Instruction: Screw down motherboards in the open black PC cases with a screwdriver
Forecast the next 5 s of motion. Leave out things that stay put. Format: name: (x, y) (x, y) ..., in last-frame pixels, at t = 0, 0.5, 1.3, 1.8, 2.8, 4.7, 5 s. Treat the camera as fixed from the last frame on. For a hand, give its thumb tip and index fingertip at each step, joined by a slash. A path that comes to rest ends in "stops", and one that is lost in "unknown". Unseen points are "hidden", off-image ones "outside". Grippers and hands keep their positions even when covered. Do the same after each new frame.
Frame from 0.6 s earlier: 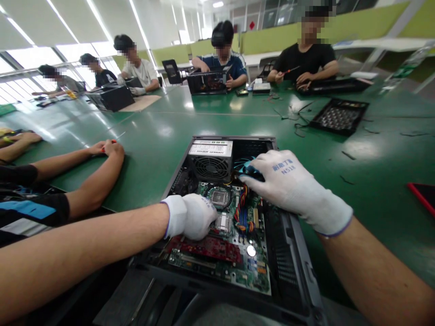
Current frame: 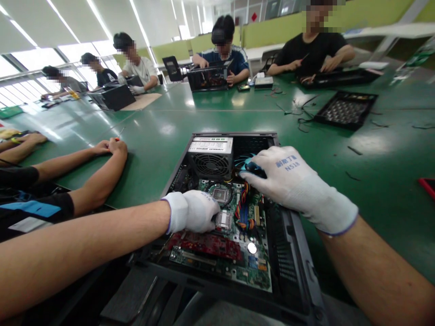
black PC case with green motherboard: (229, 219) (229, 219) (229, 219) (229, 219) (229, 219) hidden (123, 167)
CPU cooler fan with teal blades: (249, 167) (248, 167) (249, 165) (248, 165) (248, 166) (152, 142) (152, 142)
left hand: (215, 226)/(211, 219) (221, 195)/(220, 192) (218, 198)/(223, 188) (222, 198)/(229, 189) (223, 198)/(224, 190) (126, 186)/(148, 185) (187, 220)/(197, 213)

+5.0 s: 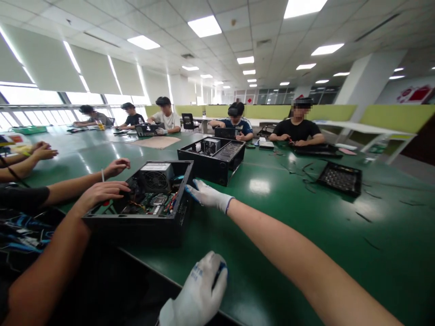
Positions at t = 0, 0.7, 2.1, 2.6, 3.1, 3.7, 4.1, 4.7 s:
black PC case with green motherboard: (146, 203) (121, 185) stops
black PC case with blue motherboard and drive bays: (212, 158) (211, 158) (278, 235) (302, 269) (296, 276) (295, 282) (291, 279) (291, 279)
black CPU cooler fan: hidden hidden (271, 227) (271, 227) (271, 227) (269, 228) (284, 212) (285, 206)
left hand: (219, 281)/(228, 272) (215, 256)/(216, 257) (244, 243)/(235, 250) (271, 318)/outside outside outside (275, 254)/(268, 250) (256, 243)/(259, 231)
right hand: (184, 188)/(193, 179) (221, 168)/(222, 162) outside/(386, 309) unknown

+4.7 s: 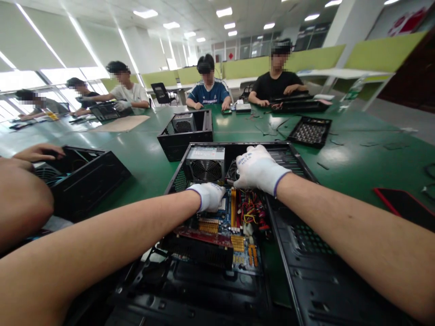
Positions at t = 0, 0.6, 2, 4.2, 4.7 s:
right hand: (234, 185)/(241, 171) (233, 185)/(242, 171) (232, 188)/(241, 174) (172, 152)/(182, 144) (186, 141)/(190, 130)

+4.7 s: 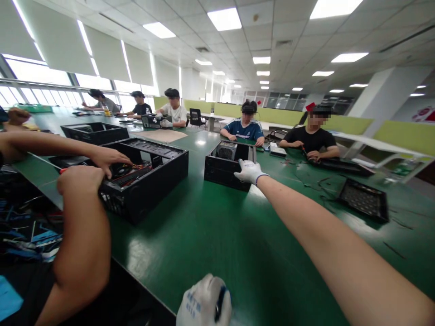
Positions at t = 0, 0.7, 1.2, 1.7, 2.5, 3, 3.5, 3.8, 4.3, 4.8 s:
black PC case with black motherboard: (231, 165) (254, 208) (321, 291) outside outside outside stops
round CPU cooler fan with blue hub: hidden (249, 195) (249, 195) (249, 195) (290, 262) (316, 248) (317, 241) (327, 248) (325, 248) (320, 250)
left hand: (229, 291)/(224, 277) (226, 292)/(226, 289) outside outside outside outside outside outside (285, 281)/(282, 262) (272, 273)/(274, 258)
right hand: (234, 172)/(239, 163) (269, 227)/(282, 229) outside unknown

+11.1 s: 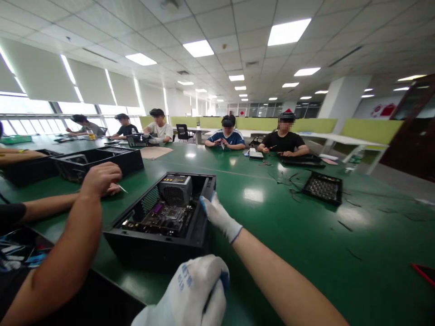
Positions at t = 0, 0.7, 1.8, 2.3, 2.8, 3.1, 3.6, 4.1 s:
left hand: (212, 285)/(225, 271) (241, 263)/(235, 268) (263, 258)/(257, 261) stops

